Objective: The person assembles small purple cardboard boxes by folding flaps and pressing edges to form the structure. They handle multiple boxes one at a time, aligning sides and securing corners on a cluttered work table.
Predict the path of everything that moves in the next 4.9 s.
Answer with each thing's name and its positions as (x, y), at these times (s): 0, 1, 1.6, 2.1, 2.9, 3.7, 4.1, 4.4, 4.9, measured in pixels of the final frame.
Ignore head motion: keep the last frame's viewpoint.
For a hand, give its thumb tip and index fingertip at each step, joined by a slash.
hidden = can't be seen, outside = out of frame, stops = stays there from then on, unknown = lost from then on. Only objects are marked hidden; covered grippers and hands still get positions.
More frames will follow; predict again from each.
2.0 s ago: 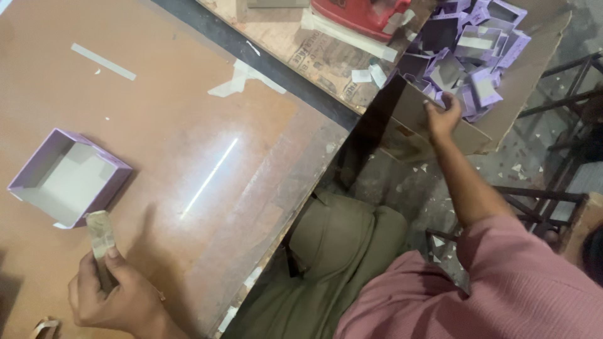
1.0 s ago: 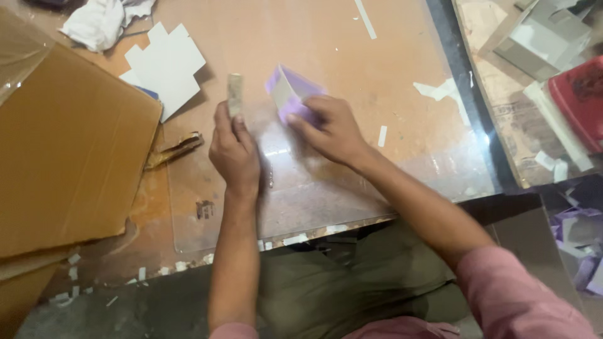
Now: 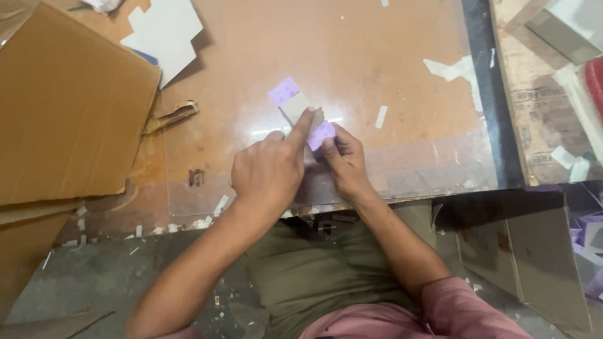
small purple cardboard box: (301, 115) (306, 124) (303, 118) (299, 129) (294, 139) (294, 116) (297, 121) (295, 126) (277, 126)
flat wooden stick: (292, 149) (270, 116) (271, 140) (271, 146) (248, 131) (272, 134) (258, 129) (255, 130) (214, 113)
left hand: (301, 148)/(312, 114) (280, 113)/(285, 88) (281, 130)/(284, 106) (282, 141)/(285, 120) (257, 129)/(267, 104) (286, 138)/(297, 112) (284, 131)/(290, 110) (273, 135)/(280, 111) (233, 105)/(235, 82)
right hand: (327, 142)/(315, 136) (327, 146)/(315, 142) (326, 142)/(314, 132) (308, 165)/(300, 147) (306, 152)/(296, 152) (311, 147)/(299, 144) (310, 148)/(304, 150) (311, 148)/(301, 154) (301, 156)/(293, 153)

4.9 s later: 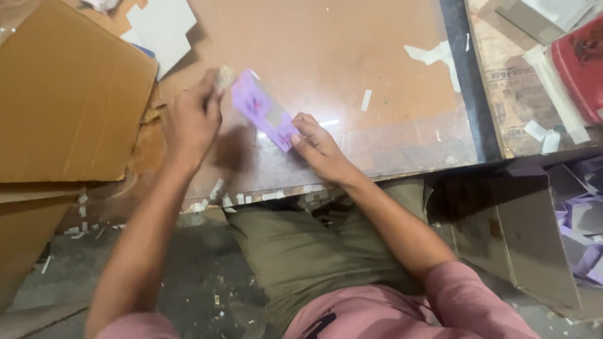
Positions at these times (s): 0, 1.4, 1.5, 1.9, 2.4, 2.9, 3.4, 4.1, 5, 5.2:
small purple cardboard box: (265, 110) (267, 104) (270, 112) (280, 105) (279, 125) (275, 133) (283, 120) (280, 133) (304, 126) (306, 126)
flat wooden stick: (205, 100) (229, 123) (244, 137) (273, 157) (229, 120) (243, 137) (253, 151) (267, 160) (265, 124) (279, 113)
left hand: (223, 92)/(224, 70) (242, 123)/(247, 105) (250, 133)/(261, 110) (280, 156)/(292, 132) (244, 108)/(244, 87) (241, 135)/(255, 106) (276, 152)/(263, 118) (274, 149)/(282, 126) (268, 118)/(265, 116) (276, 110)/(277, 105)
right hand: (290, 139)/(283, 137) (286, 151)/(281, 140) (283, 153)/(277, 140) (296, 149)/(287, 138) (291, 154)/(286, 148) (299, 164)/(290, 159) (318, 160)/(299, 152) (294, 166)/(283, 158) (328, 163)/(364, 90) (306, 172)/(342, 94)

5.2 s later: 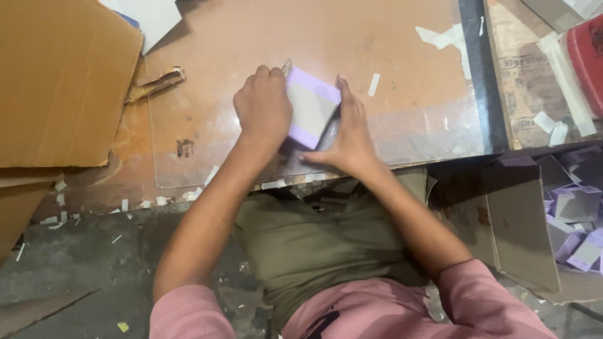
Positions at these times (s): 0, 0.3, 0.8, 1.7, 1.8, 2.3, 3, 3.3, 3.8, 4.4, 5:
small purple cardboard box: (309, 107) (294, 103) (296, 115) (294, 107) (296, 111) (304, 109) (306, 107) (305, 106) (303, 106) stops
flat wooden stick: (273, 90) (288, 117) (253, 77) (297, 177) (296, 176) (294, 163) (235, 144) stops
left hand: (274, 88)/(275, 82) (311, 102)/(312, 98) (276, 71)/(283, 68) (315, 171)/(316, 151) (302, 164)/(303, 148) (299, 159)/(299, 141) (312, 147)/(293, 105) (309, 150)/(300, 108) stops
right hand: (304, 156)/(348, 74) (305, 140)/(351, 79) (302, 154)/(343, 83) (305, 139)/(340, 86) (307, 148)/(341, 90) (309, 146)/(345, 87) (341, 117)/(342, 94) (344, 112)/(345, 104) (340, 110)/(347, 108) (357, 92)/(345, 96) (346, 110)/(350, 102)

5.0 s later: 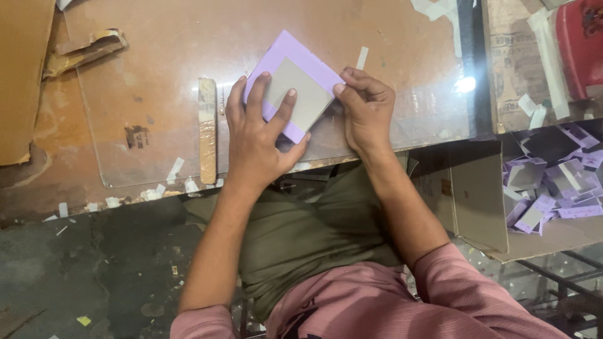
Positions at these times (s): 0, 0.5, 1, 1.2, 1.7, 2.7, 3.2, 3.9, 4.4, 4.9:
small purple cardboard box: (293, 87) (296, 89) (298, 88) (297, 89) (296, 86) (300, 87) (302, 86) (302, 90) (273, 89) (269, 111)
left hand: (305, 139)/(296, 95) (315, 138)/(304, 99) (316, 138)/(308, 101) (318, 137)/(311, 103) (318, 133)/(308, 100) (318, 146)/(310, 96) (308, 134)/(310, 100) (315, 135)/(258, 79) (296, 137)/(211, 86) (303, 165)/(275, 113)
right hand: (340, 91)/(346, 82) (336, 83)/(349, 70) (347, 73)/(346, 72) (347, 63)/(343, 77) (327, 77)/(334, 60) (369, 57)/(348, 68) (362, 63)/(349, 70) (359, 66)/(348, 74) (308, 135)/(302, 129) (314, 161)/(314, 157)

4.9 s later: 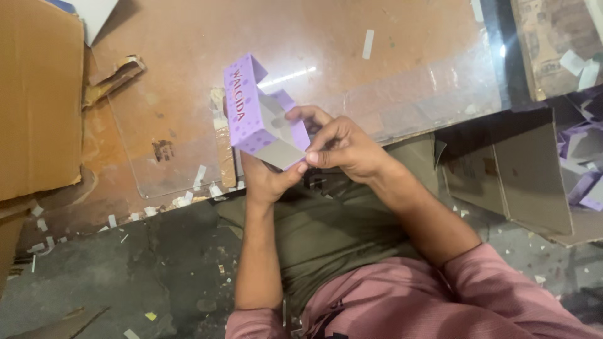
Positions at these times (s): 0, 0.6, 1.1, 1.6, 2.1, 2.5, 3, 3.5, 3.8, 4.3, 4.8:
small purple cardboard box: (265, 113) (277, 155) (234, 148) (247, 139) (252, 131) (258, 135) (258, 131) (242, 124) (267, 127) (299, 135) (298, 135)
left hand: (305, 163)/(273, 114) (290, 156)/(261, 108) (294, 177)/(272, 144) (297, 182)/(282, 156) (298, 180)/(292, 161) (302, 183)/(297, 163) (261, 190)/(259, 129) (198, 164)/(236, 111) (249, 175)/(268, 129) (304, 190)/(306, 142) (300, 188)/(305, 142)
right hand: (314, 157)/(314, 154) (317, 172)/(311, 145) (307, 169)/(312, 147) (307, 173)/(310, 169) (306, 169)/(312, 164) (312, 171)/(313, 168) (328, 123)/(332, 109) (335, 111)/(341, 80) (308, 90)/(304, 68) (314, 76)/(309, 71) (318, 79)/(311, 75)

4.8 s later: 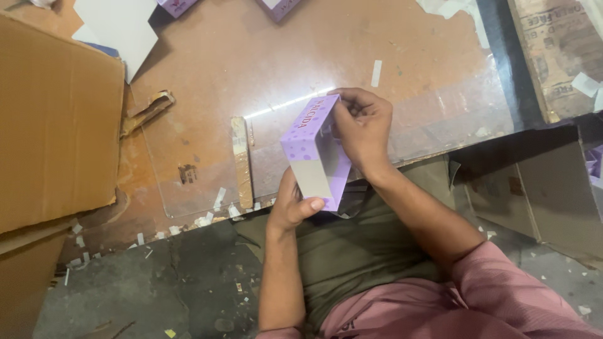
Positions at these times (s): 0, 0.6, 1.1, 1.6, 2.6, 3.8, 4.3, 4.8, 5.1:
small purple cardboard box: (317, 153) (292, 151) (283, 141) (307, 143) (311, 173) (308, 150) (311, 156) (325, 158) (326, 153)
left hand: (318, 202)/(324, 158) (271, 188)/(292, 138) (234, 158)/(297, 128) (252, 153)/(302, 140) (257, 159)/(282, 136) (255, 170)/(284, 143) (260, 171)/(288, 147) (271, 169)/(305, 150) (272, 163)/(309, 151)
right hand: (335, 100)/(329, 97) (329, 103)/(323, 100) (327, 110)/(322, 104) (335, 115)/(333, 106) (324, 143)/(322, 130) (288, 218)/(287, 201) (289, 214)/(288, 205) (299, 217)/(294, 207) (300, 215)/(300, 212)

